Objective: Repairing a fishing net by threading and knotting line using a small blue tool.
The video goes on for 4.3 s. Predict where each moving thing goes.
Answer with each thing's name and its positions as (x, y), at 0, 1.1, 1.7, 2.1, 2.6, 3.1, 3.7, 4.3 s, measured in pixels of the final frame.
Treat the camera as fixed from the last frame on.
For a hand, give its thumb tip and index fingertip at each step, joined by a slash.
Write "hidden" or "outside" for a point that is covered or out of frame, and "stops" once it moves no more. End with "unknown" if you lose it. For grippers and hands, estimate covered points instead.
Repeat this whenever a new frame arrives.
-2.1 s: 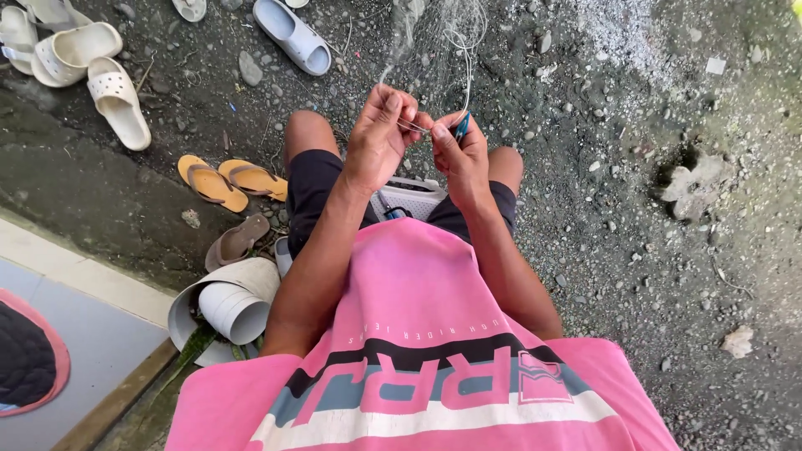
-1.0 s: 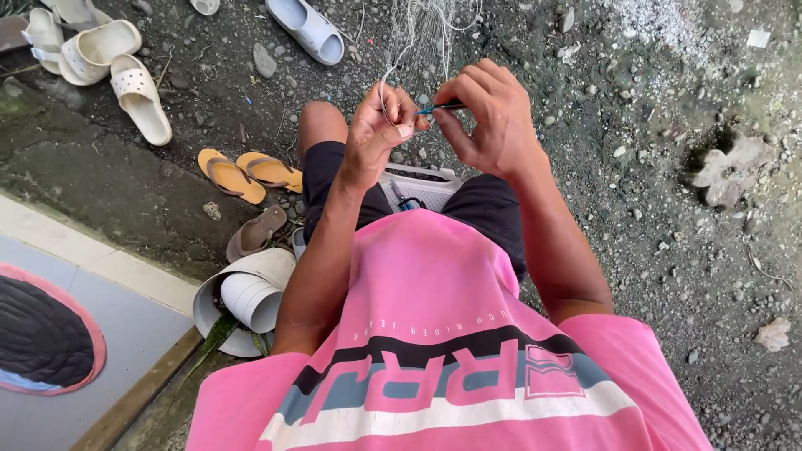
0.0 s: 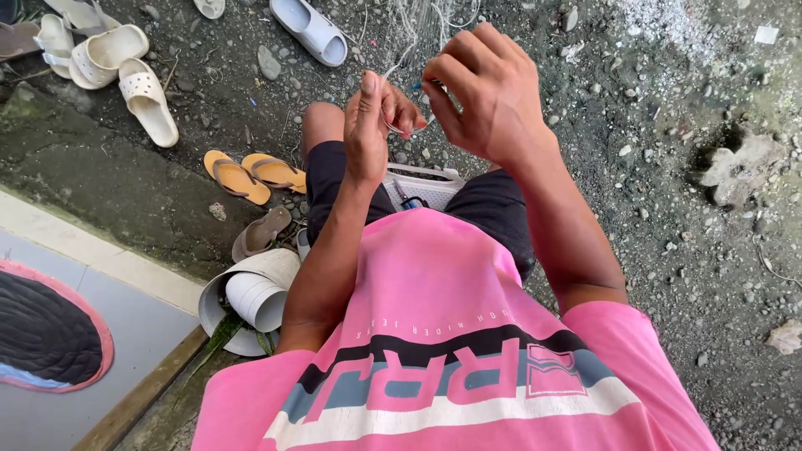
blue netting needle: (420, 86) (515, 101) (444, 116) (428, 111) hidden hidden (519, 84) (558, 123)
fishing net with white cord: (416, 35) (414, 54) (427, 54) (430, 53) (445, 15) (428, 17) (418, 45) (415, 52)
left hand: (367, 82)/(393, 121) (422, 107)/(390, 120) (392, 111)/(404, 124) (379, 91)/(408, 125) (388, 71)/(407, 106) (412, 78)/(407, 93) (417, 106)/(394, 112) (408, 90)/(382, 111)
right hand: (422, 78)/(432, 81) (483, 115)/(460, 111) (445, 113)/(445, 110) (435, 107)/(441, 115) (432, 77)/(426, 73) (419, 158)/(401, 153) (558, 68)/(545, 69) (527, 115)/(510, 123)

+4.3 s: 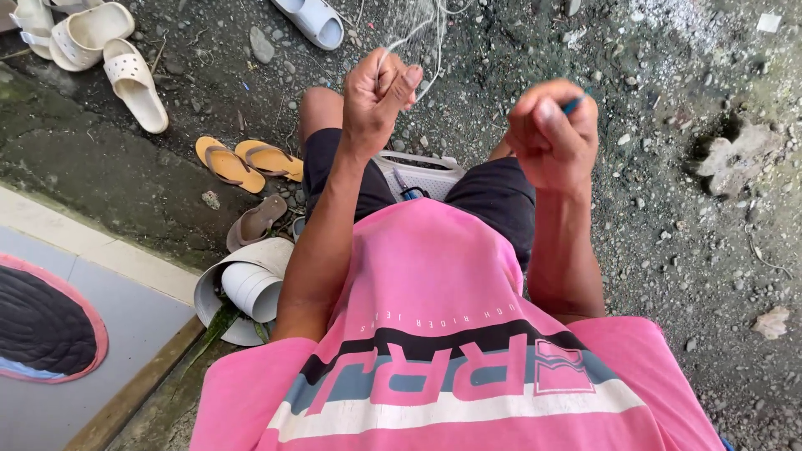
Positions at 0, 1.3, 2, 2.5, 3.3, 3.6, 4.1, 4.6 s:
blue netting needle: (570, 108) (317, 85) (343, 63) (361, 71) (332, 76) (325, 83) (344, 90) (365, 86)
small blue-handled scissors: (409, 190) (472, 101) (457, 87) (441, 72) (435, 69) (440, 70) (415, 67) (420, 58)
fishing net with white cord: (420, 31) (383, 7) (403, 16) (415, 20) (384, 30) (382, 23) (392, 28) (402, 28)
left hand: (412, 72)/(385, 94) (350, 76)/(369, 82) (373, 81)/(393, 90) (387, 86)/(411, 94) (363, 85)/(382, 90) (359, 89)/(379, 93) (375, 93)/(398, 97) (386, 90)/(411, 91)
right hand: (538, 99)/(519, 108) (471, 74)/(457, 68) (467, 139)/(446, 109) (436, 71)/(442, 59) (418, 71)/(429, 65) (409, 73)/(417, 60) (407, 72)/(410, 63) (427, 59)/(428, 67)

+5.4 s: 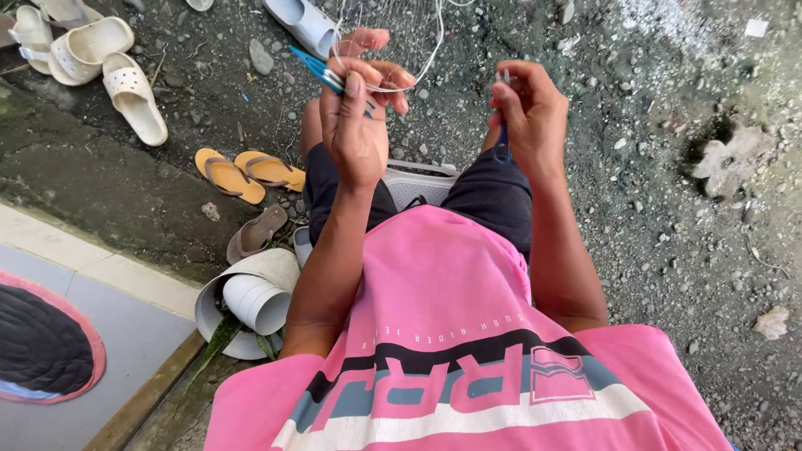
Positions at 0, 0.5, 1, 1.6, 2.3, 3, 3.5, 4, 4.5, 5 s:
blue netting needle: (328, 78) (353, 76) (381, 55) (517, 7) (548, 99) (547, 95) (560, 83) (556, 78) (472, 74) (495, 85)
small blue-handled scissors: (504, 128) hidden hidden (432, 199) stops
fishing net with white cord: (392, 28) (424, 4) outside outside (516, 5) (522, 40) (510, 46) (517, 52) (470, 6) (464, 27)
left hand: (357, 80)/(377, 85) (381, 77)/(397, 82) (422, 79)/(423, 74) (341, 38)/(328, 42) (452, 34)/(463, 22) (457, 61)/(465, 57) (454, 63)/(457, 56) (450, 86)/(439, 87) (438, 89)/(416, 92) (433, 97)/(412, 98)
right hand: (501, 84)/(500, 75) (408, 180)/(403, 176) (383, 70)/(394, 38) outside (525, 91)/(519, 86) (522, 93)/(523, 94) (536, 77)/(538, 76) (531, 80)/(533, 74) (444, 80)/(437, 68) (467, 81)/(453, 79)

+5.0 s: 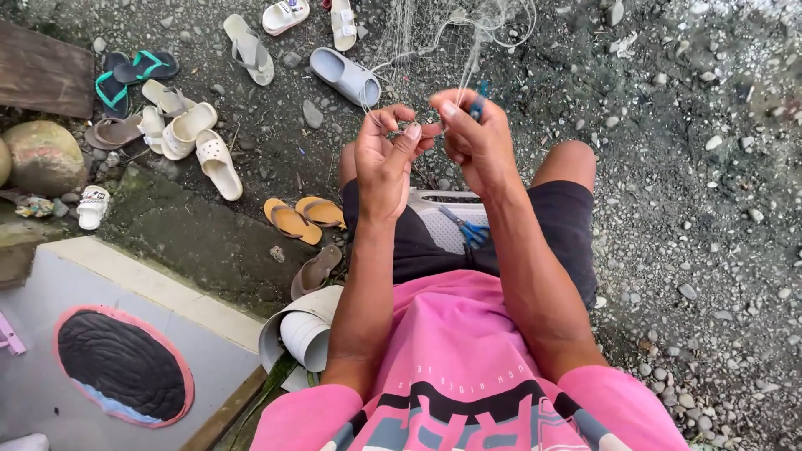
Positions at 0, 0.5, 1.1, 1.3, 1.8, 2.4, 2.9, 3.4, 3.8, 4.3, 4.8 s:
blue netting needle: (479, 103) (469, 104) (478, 141) (480, 151) (486, 174) (473, 126) (471, 121) (471, 120) (477, 154) (473, 151) (468, 148)
small blue-handled scissors: (466, 228) (466, 228) (466, 228) (469, 218) (480, 201) (449, 166) (459, 163) (461, 164) (466, 180) (455, 163) (440, 142)
fishing net with white cord: (432, 53) (439, 53) (415, 57) (420, 57) (411, 47) (425, 40) (424, 45) (427, 54) (410, 54) (387, 50) (408, 56)
left hand: (413, 125)/(394, 130) (416, 126)/(398, 128) (406, 127)/(383, 133) (402, 129)/(380, 133) (395, 119)/(374, 124) (409, 118)/(387, 123) (412, 118)/(390, 125) (415, 124)/(396, 125) (390, 115)/(374, 115) (317, 104)/(312, 98) (345, 109)/(320, 115)
right hand: (445, 104)/(436, 105) (432, 106)/(431, 107) (456, 213)/(471, 190) (464, 211)/(469, 206) (464, 174)/(453, 169) (424, 137)/(430, 147) (430, 136)/(434, 146) (428, 133)/(433, 147) (446, 161)/(449, 171) (446, 227)/(452, 217) (427, 147)/(440, 147)

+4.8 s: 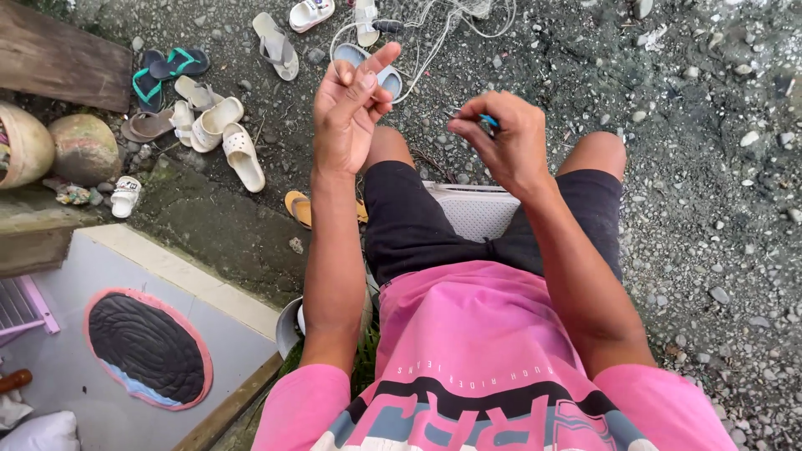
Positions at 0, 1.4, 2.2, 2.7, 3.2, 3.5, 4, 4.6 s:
blue netting needle: (489, 121) (436, 76) (457, 78) (447, 108) (477, 98) (509, 141) (513, 147) (498, 111)
small blue-handled scissors: (461, 115) (461, 144) hidden hidden hidden (505, 186) (473, 141) (489, 134)
fishing net with white cord: (432, 28) (411, 35) (425, 39) (430, 45) (438, 50) (423, 58) (434, 66) (429, 70)
left hand: (370, 80)/(345, 87) (374, 94)/(367, 93) (406, 93)/(386, 90) (412, 96)/(396, 95) (436, 97)/(406, 96) (423, 98)/(393, 94) (431, 100)/(396, 95) (437, 104)/(401, 106)
right hand: (448, 121)/(461, 121) (400, 86)/(395, 82) (433, 69)/(437, 80) (438, 83)/(428, 87) (458, 77)/(461, 82) (495, 150)/(486, 143) (462, 152)/(466, 145) (449, 119)/(457, 126)

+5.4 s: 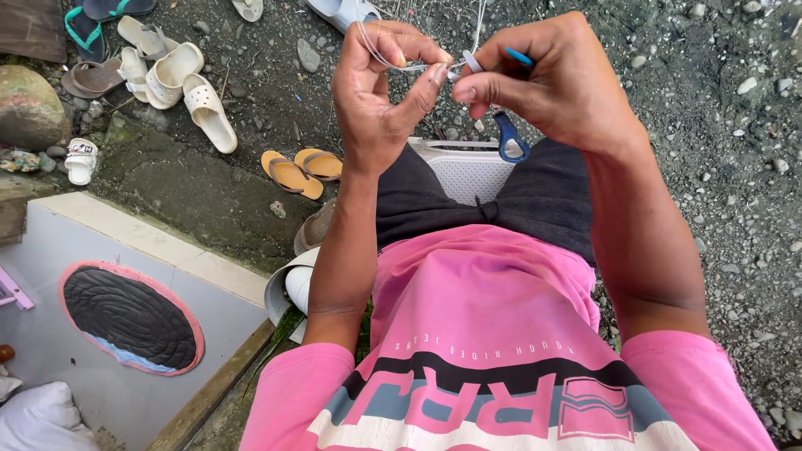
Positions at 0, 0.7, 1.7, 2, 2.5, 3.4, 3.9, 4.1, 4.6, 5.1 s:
blue netting needle: (519, 58) (541, 30) (568, 63) (557, 62) (538, 55) (491, 37) outside outside outside outside
small blue-handled scissors: (499, 119) (518, 120) (514, 111) (513, 118) (488, 153) (457, 194) stops
fishing net with white cord: (432, 25) (424, 17) outside outside outside outside outside outside outside outside
left hand: (436, 65)/(395, 66) (417, 64)/(377, 52) (386, 37)/(380, 40) (426, 56)/(391, 54) (341, 47)/(326, 51) (507, 79)/(453, 31) (430, 45)/(378, 53) (441, 51)/(387, 53) (427, 69)/(376, 63) (405, 59)/(358, 51)
right hand: (447, 91)/(470, 103) (512, 16)/(477, 53) (517, 46)/(518, 52) (521, 39)/(504, 48) (446, 180)/(447, 172) (491, 13)/outside outside outside outside outside

